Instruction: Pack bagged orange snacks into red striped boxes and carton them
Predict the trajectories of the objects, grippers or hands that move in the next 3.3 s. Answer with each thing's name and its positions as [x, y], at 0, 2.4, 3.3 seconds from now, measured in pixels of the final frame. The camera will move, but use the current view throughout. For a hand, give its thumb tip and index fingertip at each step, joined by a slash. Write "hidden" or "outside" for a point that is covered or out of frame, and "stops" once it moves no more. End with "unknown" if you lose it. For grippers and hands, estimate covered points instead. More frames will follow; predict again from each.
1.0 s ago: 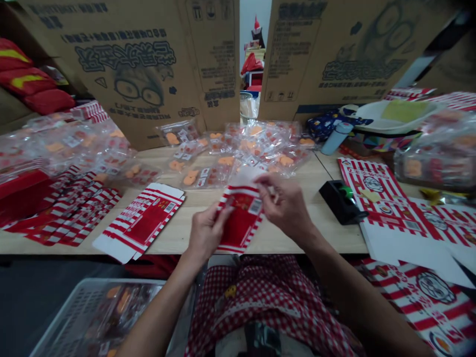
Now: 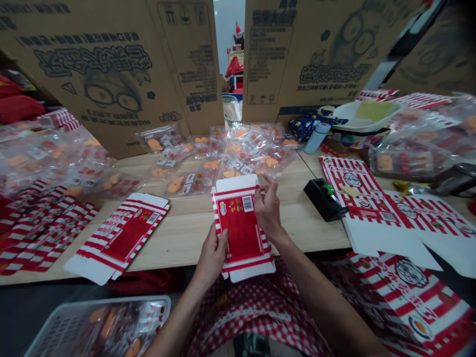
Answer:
red striped snack box: [242, 228] [249, 203] [260, 208]
left hand: [223, 225]/[225, 219] [232, 198]/[240, 186] [251, 201]/[257, 193]
right hand: [256, 189]/[256, 181] [346, 202]/[347, 197] [324, 205]/[331, 212]

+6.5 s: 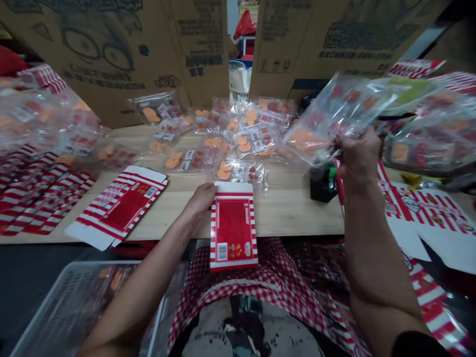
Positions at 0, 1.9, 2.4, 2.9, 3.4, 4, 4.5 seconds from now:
red striped snack box: [234, 228] [245, 259] [242, 261] [242, 255] [243, 257] [242, 252] [241, 253]
clear bag of orange snacks: [338, 119] [247, 184] hidden hidden hidden hidden hidden
left hand: [221, 189]/[221, 192] [230, 209]/[219, 194] [226, 217]/[222, 222] [232, 225]/[224, 217] [237, 233]/[222, 227] [228, 221]/[211, 198] [227, 213]/[222, 197]
right hand: [329, 135]/[332, 129] [258, 155]/[250, 147] [248, 219]/[260, 229] [261, 219]/[253, 210] [260, 226]/[266, 225] [263, 212]/[268, 199] [261, 211]/[257, 194]

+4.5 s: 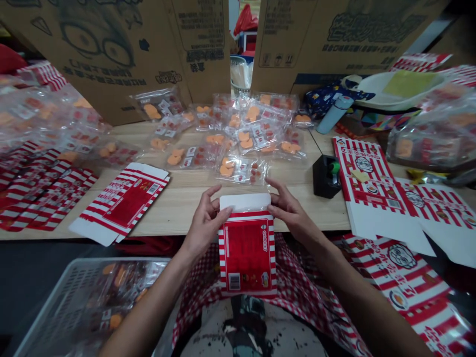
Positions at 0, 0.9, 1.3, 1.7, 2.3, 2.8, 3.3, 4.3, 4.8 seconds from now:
red striped snack box: [247, 248] [246, 253] [245, 254] [249, 253] [261, 186] [260, 185] [248, 191] [257, 181] hidden
left hand: [233, 208]/[227, 193] [235, 214]/[241, 210] [230, 214]/[240, 211] [251, 232]/[254, 221] [249, 186]/[256, 175] [250, 185]/[253, 180] [243, 194]/[241, 181] [257, 188]/[252, 183] unknown
right hand: [267, 206]/[262, 190] [261, 219]/[268, 215] [260, 217]/[265, 219] [271, 227]/[267, 228] [332, 176]/[338, 179] unknown

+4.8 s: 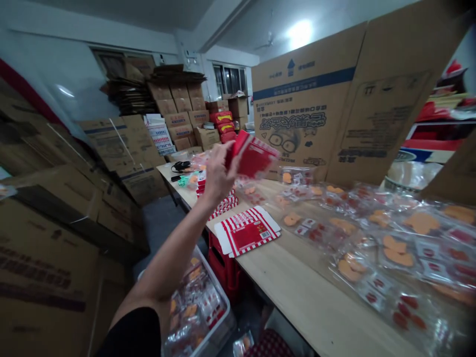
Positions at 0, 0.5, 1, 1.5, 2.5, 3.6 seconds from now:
red striped snack box: [253, 157] [214, 182] [213, 175] stops
red striped snack box: [248, 231] [248, 231] [247, 230] [317, 280] [388, 318] [364, 332]
left hand: [237, 156]/[239, 144] [219, 175]/[219, 172] [257, 246]/[248, 215] [307, 271]/[308, 259] [383, 303]/[366, 283] [339, 313]/[346, 272]

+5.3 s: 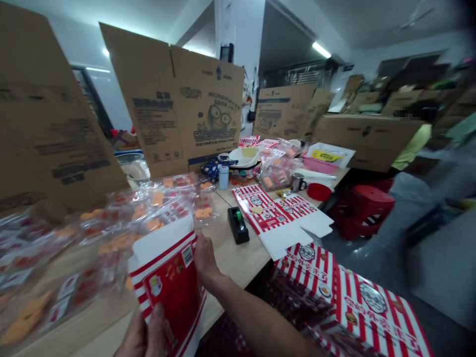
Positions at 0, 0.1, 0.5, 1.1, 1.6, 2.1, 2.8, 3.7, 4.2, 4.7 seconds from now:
red striped snack box: [170, 293] [163, 297] [168, 356] outside outside outside [166, 294] [171, 336] [166, 290] [167, 287]
right hand: [196, 232]/[188, 245] [195, 232]/[188, 245] [182, 274]/[181, 256] [168, 301]/[163, 279] [165, 329]/[168, 322] [178, 332]/[173, 339] [247, 226]/[245, 222] [202, 284]/[190, 281] [245, 227]/[245, 228] [245, 240]/[250, 243]

